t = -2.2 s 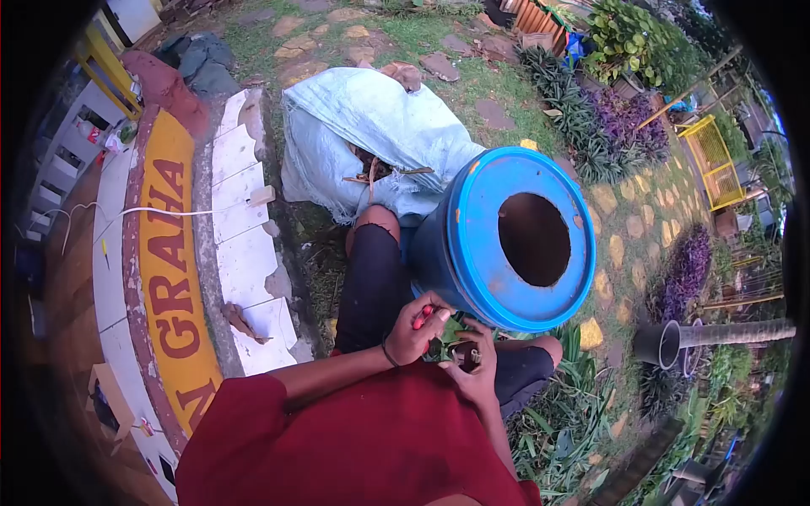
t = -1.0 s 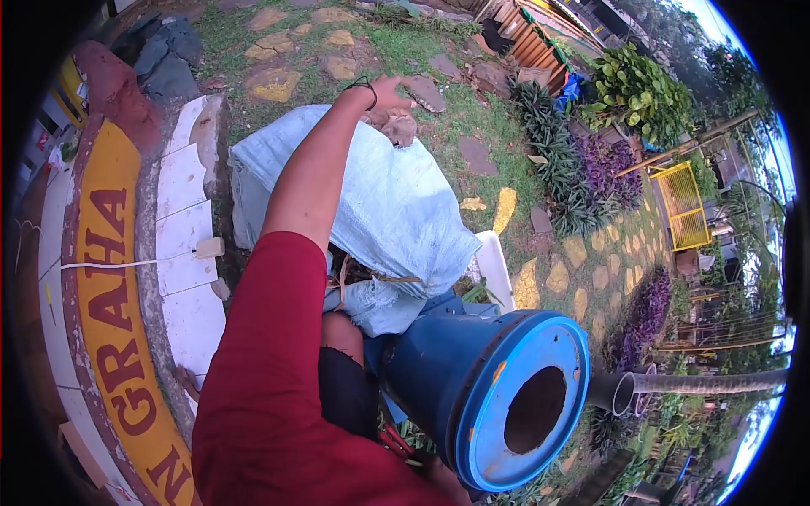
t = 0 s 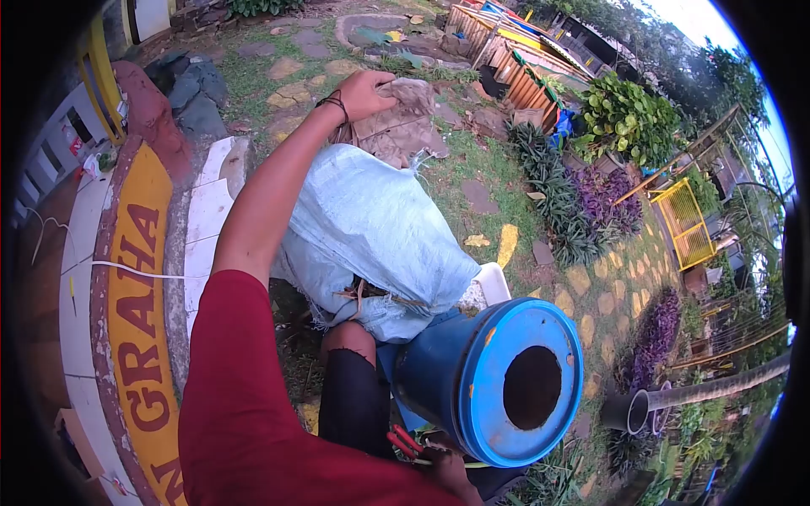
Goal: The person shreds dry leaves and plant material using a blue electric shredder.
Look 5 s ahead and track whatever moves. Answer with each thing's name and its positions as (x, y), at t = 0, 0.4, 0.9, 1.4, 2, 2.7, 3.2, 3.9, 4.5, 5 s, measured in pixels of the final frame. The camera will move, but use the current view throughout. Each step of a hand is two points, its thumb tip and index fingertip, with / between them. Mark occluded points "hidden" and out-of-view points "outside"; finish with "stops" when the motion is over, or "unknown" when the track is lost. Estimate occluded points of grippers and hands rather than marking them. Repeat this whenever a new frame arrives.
red-handled pruning shears: (410, 444) (405, 454) (404, 467) (408, 474) outside (577, 499) outside outside outside outside
green plant stalk: (458, 464) (456, 473) (456, 484) (459, 491) outside outside outside outside outside outside
large dry brown leaf: (395, 123) (419, 5) (678, 178) (722, 443) (564, 443) (554, 465) (546, 478) (560, 459) (522, 447) (525, 490)
long thin dry leaf strip: hidden (327, 106) (478, 460) hidden (535, 501) stops
left hand: (395, 100)/(391, 78) outside unknown
right hand: (417, 466)/(423, 456) (412, 473)/(417, 459) (411, 485)/(418, 473) (416, 491)/(424, 479) outside (559, 500)/(555, 491) outside/(554, 505) outside outside outside

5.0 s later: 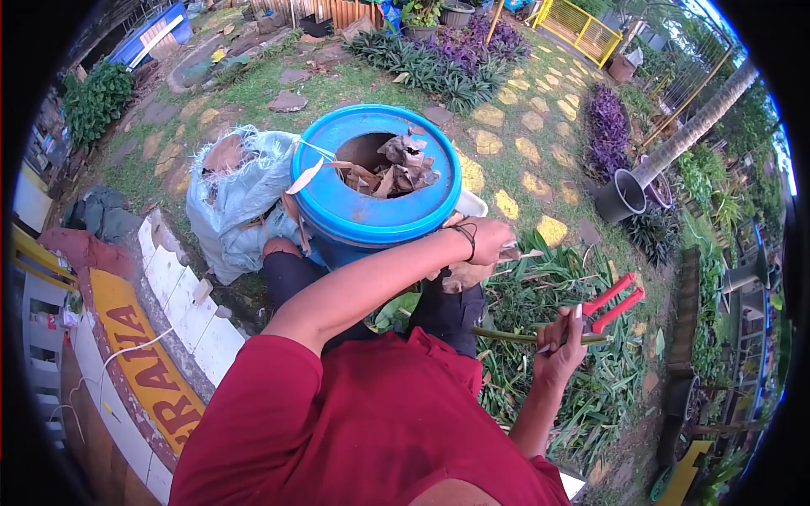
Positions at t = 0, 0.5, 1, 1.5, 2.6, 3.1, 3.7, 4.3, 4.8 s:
red-handled pruning shears: (604, 309) (607, 307) (602, 296) (601, 283) (588, 268) (596, 266) (595, 257) (541, 172) (530, 148)
green plant stalk: (534, 339) (534, 336) (527, 331) (525, 321) (524, 310) (531, 307) (534, 300) (514, 236) (499, 229)
blue shredder lid with hole: (376, 172) (376, 172) (376, 172) (376, 172) (376, 172) (376, 172) (376, 172) (335, 126) (286, 181)
large dry brown leaf: (471, 266) (428, 129) (388, 168) stops
long thin dry leaf strip: (305, 178) (305, 178) (305, 178) (305, 178) (307, 134) (390, 143) (408, 160) hidden hidden
white sack string: (315, 148) (315, 148) (315, 148) (315, 148) (315, 148) (315, 148) (297, 146) (221, 123) (317, 133)
left hand: (496, 255)/(503, 244) (427, 88)/(423, 80) (369, 174)/(370, 163) (396, 199)/(388, 193) (295, 134)/(287, 138) (379, 127)/(378, 112) (230, 101)/(211, 122) (194, 109)/(176, 130) (297, 123)/(287, 134)
right hand: (581, 310)/(563, 312) (585, 308)/(569, 305) (579, 297)/(561, 298) (575, 287)/(557, 292) (568, 271)/(550, 275) (574, 270)/(557, 273) (571, 261)/(555, 266) (508, 189)/(490, 204) (490, 175)/(475, 190)

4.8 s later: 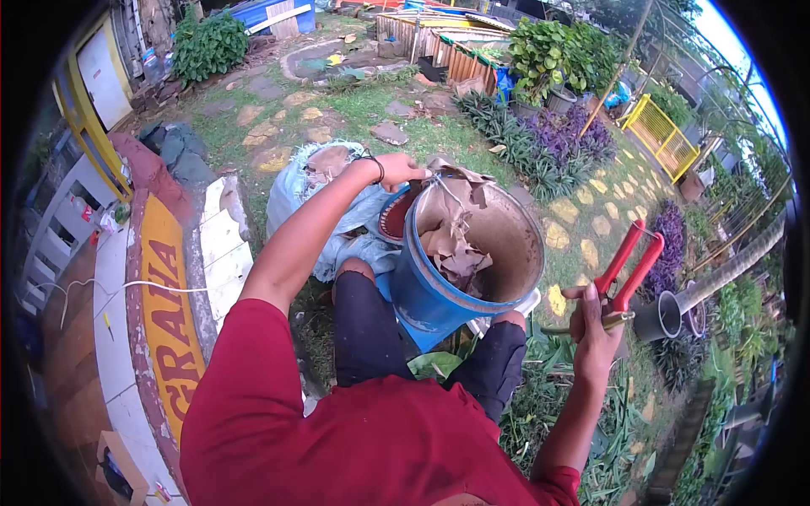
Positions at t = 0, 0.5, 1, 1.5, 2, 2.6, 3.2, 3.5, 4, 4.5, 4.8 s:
red-handled pruning shears: (624, 273) (612, 344) (583, 273) (542, 185) (656, 263) (628, 346) (601, 354) (595, 349) (592, 340) (593, 340) (600, 343)
green plant stalk: (585, 325) (546, 396) (524, 353) (500, 300) (597, 328) (594, 349) (588, 351) (586, 346) (587, 340) (568, 342) (559, 345)
blue shredder lid with hole: (394, 215) hidden hidden hidden hidden (580, 310) (534, 294) (521, 290) (517, 290) (572, 273) (603, 198)
light blue woven sack: (323, 209) (323, 209) (305, 208) (315, 217) (330, 214) stops
white sack string: (443, 187) (339, 149) (260, 128) (192, 225) hidden hidden hidden hidden hidden hidden hidden
left hand: (431, 171)/(414, 175) (413, 226)/(414, 222) (242, 112)/(247, 111) (142, 232)/(145, 241) (363, 315)/(367, 315) (513, 356)/(507, 352) (495, 317)/(497, 296) (488, 321)/(492, 297) (490, 312)/(493, 295) (583, 280)/(569, 275) (623, 226)/(626, 217)
right hand: (592, 285)/(577, 291) (590, 358)/(575, 368) (572, 293)/(556, 308) (539, 218)/(523, 240) (640, 274)/(621, 280) (619, 337)/(612, 335) (596, 348)/(591, 347) (591, 344)/(585, 346) (589, 336)/(584, 338) (585, 333)/(578, 333) (593, 333)/(584, 334)

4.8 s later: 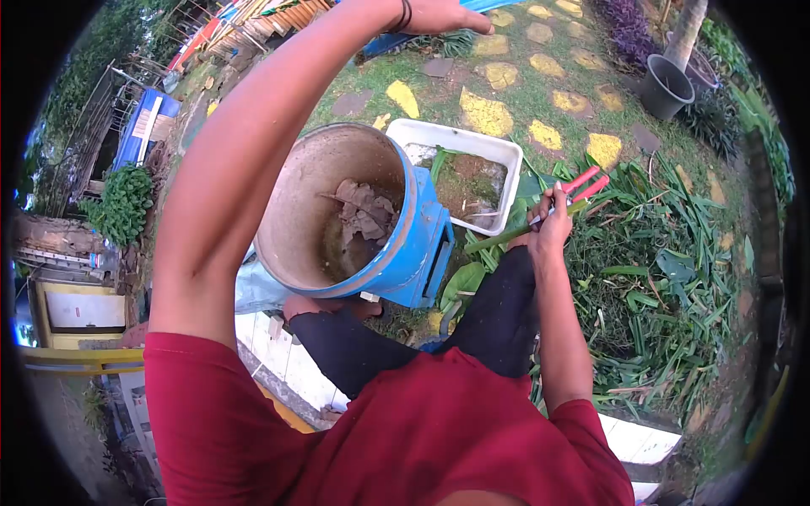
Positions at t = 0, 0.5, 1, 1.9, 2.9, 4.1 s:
red-handled pruning shears: (578, 191) (625, 245) (628, 283) (591, 285) (448, 238) (321, 382)
green plant stalk: (521, 229) (524, 279) (526, 291) (497, 299) (400, 314) (263, 261)
blue shredder lid with hole: (424, 23) (293, 221) (309, 214) (318, 206) stops
left hand: (467, 30)/(469, 14) (325, 295)/(299, 242) (349, 306)/(324, 239) (316, 345)/(340, 320) (256, 353)/(292, 317) (328, 374)/(335, 382)
right hand: (560, 185)/(548, 192) (608, 227)/(588, 236) (622, 261)/(604, 272) (586, 261)/(571, 274) (416, 268)/(421, 294) (162, 236)/(317, 231)

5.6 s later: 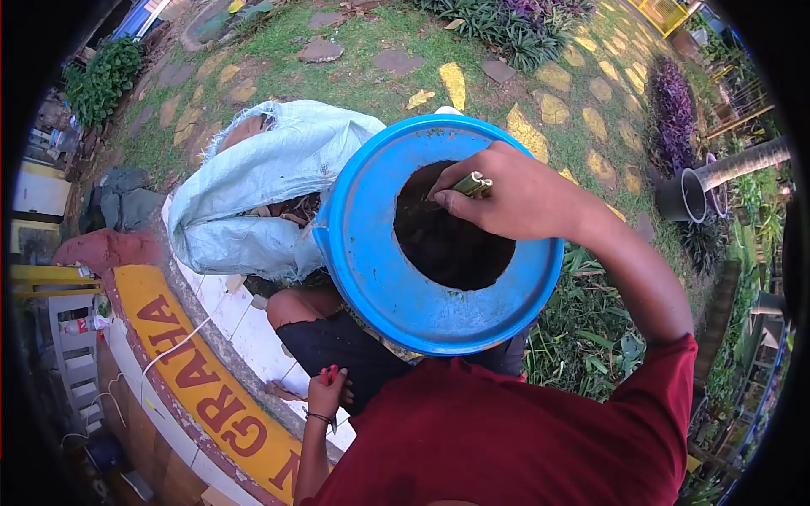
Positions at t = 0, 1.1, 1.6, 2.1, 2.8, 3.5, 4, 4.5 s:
red-handled pruning shears: hidden (328, 377) (329, 376) (329, 376) (294, 349) (278, 363) (178, 390) (469, 238)
green plant stalk: (466, 187) (463, 194) (472, 186) (459, 192) (581, 298) outside (329, 474) (500, 338)
right hand: (454, 196)/(448, 190) (454, 206)/(456, 201) (464, 201)/(462, 192) (453, 206)/(453, 201) (771, 293)/(722, 289) unknown

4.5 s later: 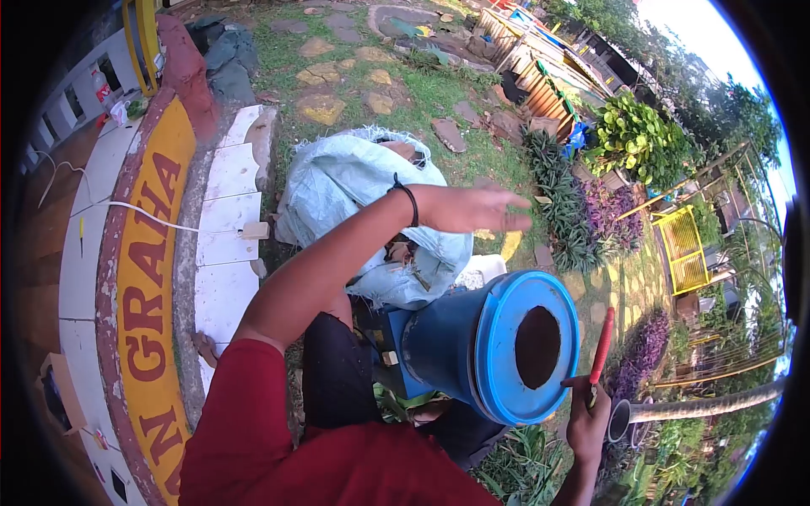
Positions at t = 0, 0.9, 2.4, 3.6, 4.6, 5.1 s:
red-handled pruning shears: (601, 353) (533, 370) (534, 372) (535, 377) (579, 376) (608, 400)
green plant stalk: (589, 397) (533, 411) (533, 412) (535, 416) (542, 426) (554, 441)
light blue woven sack: (367, 209) (384, 209) (391, 195) (390, 205) stops
handful of dry leaves: hidden hidden (386, 191) (366, 191) (541, 198) (541, 387)
left hand: (523, 225)/(522, 204) (382, 150)/(372, 149) (421, 173)/(424, 174) (342, 190)/(356, 185) (553, 173)/(557, 171) (557, 366)/(567, 346)
right hand: (576, 383)/(567, 389) (524, 397)/(524, 399) (524, 391)/(520, 400) (524, 393)/(519, 400) (559, 396)/(543, 404) (584, 414)/(566, 420)

